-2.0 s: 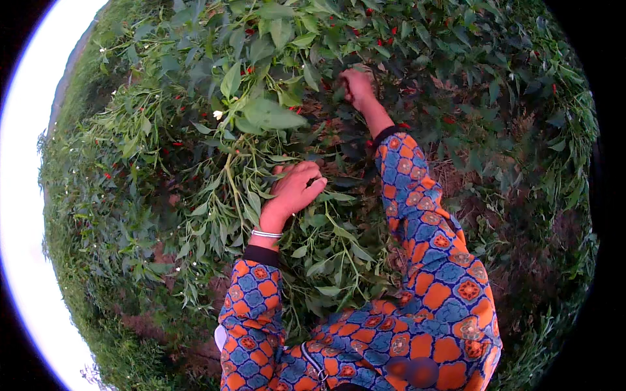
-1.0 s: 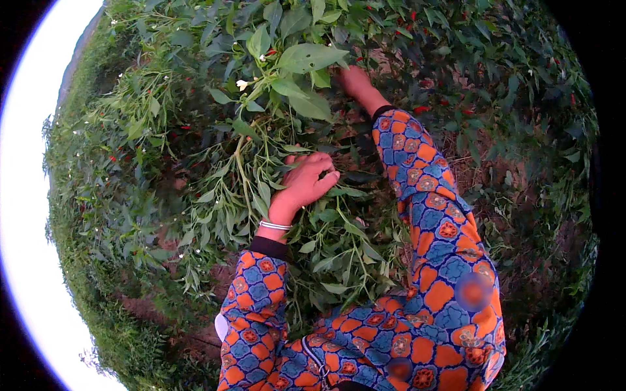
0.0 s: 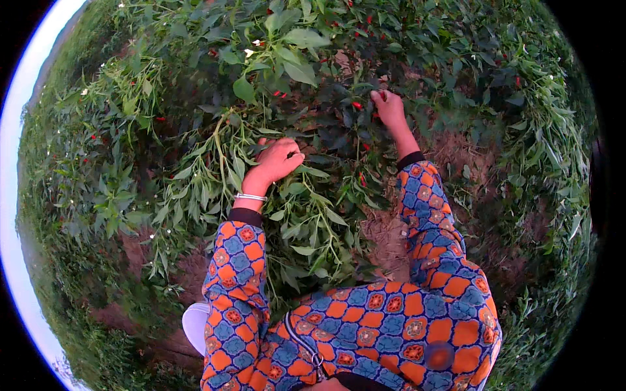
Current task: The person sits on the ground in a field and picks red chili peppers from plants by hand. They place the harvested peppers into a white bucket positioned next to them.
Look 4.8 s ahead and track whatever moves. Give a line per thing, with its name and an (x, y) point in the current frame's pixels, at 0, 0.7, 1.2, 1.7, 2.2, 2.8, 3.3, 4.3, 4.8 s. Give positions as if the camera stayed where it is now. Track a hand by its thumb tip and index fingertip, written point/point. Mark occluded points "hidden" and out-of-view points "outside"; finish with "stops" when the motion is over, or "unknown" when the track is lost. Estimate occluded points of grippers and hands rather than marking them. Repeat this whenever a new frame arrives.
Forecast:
tall leafy chili plant branch: (282, 41) (282, 41) (282, 41) (282, 41) (282, 41) (282, 41) (282, 41) (282, 41) outside
leafy chili plant with pale stem: (245, 171) (238, 174) (243, 160) (259, 181) (251, 181) (244, 183) (247, 178) (242, 183) (252, 171)
left hand: (302, 158)/(294, 159) (304, 158)/(299, 157) (326, 155)/(320, 151) (313, 166)/(310, 161) (313, 195)/(330, 187) (319, 194)/(317, 188) (320, 195)/(321, 188) (320, 194)/(320, 188) (332, 189)/(332, 183)
right hand: (375, 94)/(378, 97) (355, 107)/(357, 108) (187, 325)/(178, 321) (378, 90)/(375, 84) (339, 153)/(334, 138) (382, 100)/(378, 102) (364, 70)/(371, 73) (339, 46)/(346, 59) outside

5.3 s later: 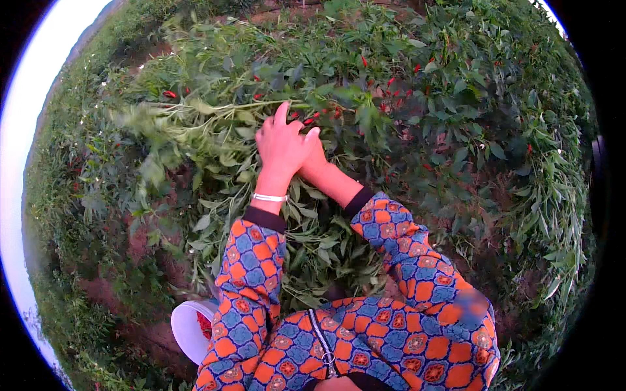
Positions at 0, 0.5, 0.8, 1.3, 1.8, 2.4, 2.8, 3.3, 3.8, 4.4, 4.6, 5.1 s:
tall leafy chili plant branch: (230, 117) (245, 137) (231, 144) (239, 140) (243, 139) (236, 141) (241, 142) (249, 162) (239, 145) (251, 146) (259, 151) (264, 150)
handful of red chili peppers: hidden hidden hidden hidden hidden hidden hidden hidden (353, 143) (366, 163) (416, 176) hidden
small leafy sprig: hidden (370, 139) (370, 139) (370, 139) (370, 139) (370, 139) (370, 139) hidden hidden (373, 144) (433, 140) (401, 180)
left hand: (313, 133)/(297, 123) (324, 166)/(308, 144) (313, 171)/(299, 149) (315, 170)/(303, 149) (321, 170)/(309, 147) (315, 170)/(303, 149) (320, 174)/(311, 148) (321, 196)/(317, 176) (319, 187)/(317, 171) (315, 175)/(310, 169) (311, 179)/(307, 174) (312, 179)/(307, 174)
right hand: (283, 150)/(283, 141) (412, 88)/(415, 93) (397, 85)/(401, 88) (400, 74)/(405, 81) (414, 75)/(411, 82) (433, 62)/(429, 70) (400, 52)/(399, 54) (400, 87)/(409, 88) (345, 138)/(342, 140) (370, 148)/(367, 162) (426, 155)/(422, 155) (419, 108)/(426, 109)

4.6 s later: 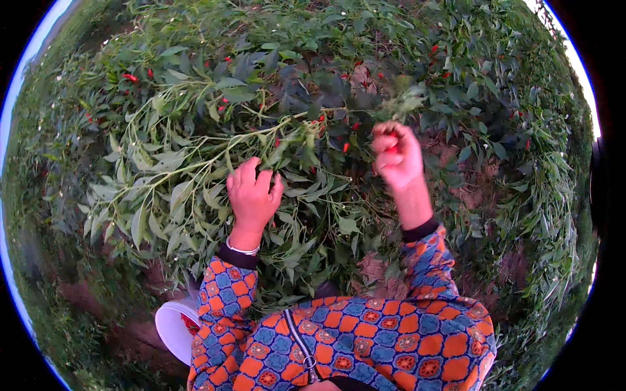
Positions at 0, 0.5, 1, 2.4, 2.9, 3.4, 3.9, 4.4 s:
tall leafy chili plant branch: (207, 161) (212, 161) (208, 162) (213, 195) (212, 192) (203, 171) (205, 154) (232, 140)
handful of red chili peppers: (391, 147) hidden hidden (323, 120) (321, 128) (208, 257) hidden hidden
small leafy sprig: (401, 103) (375, 155) (375, 155) hidden hidden hidden hidden hidden
left hand: (275, 177)/(268, 173) (275, 177)/(269, 173) (276, 174)/(269, 170) (284, 186)/(281, 184) (286, 184)/(282, 185) (287, 165)/(282, 165) (285, 157)/(282, 155) (292, 157)/(290, 154)
right hand: (397, 121)/(392, 122) (377, 73)/(385, 73) (381, 73)/(388, 71) (317, 128)/(325, 133) (326, 131)/(331, 128) (199, 242)/(211, 254) (262, 175)/(259, 167) (323, 153)/(321, 149)

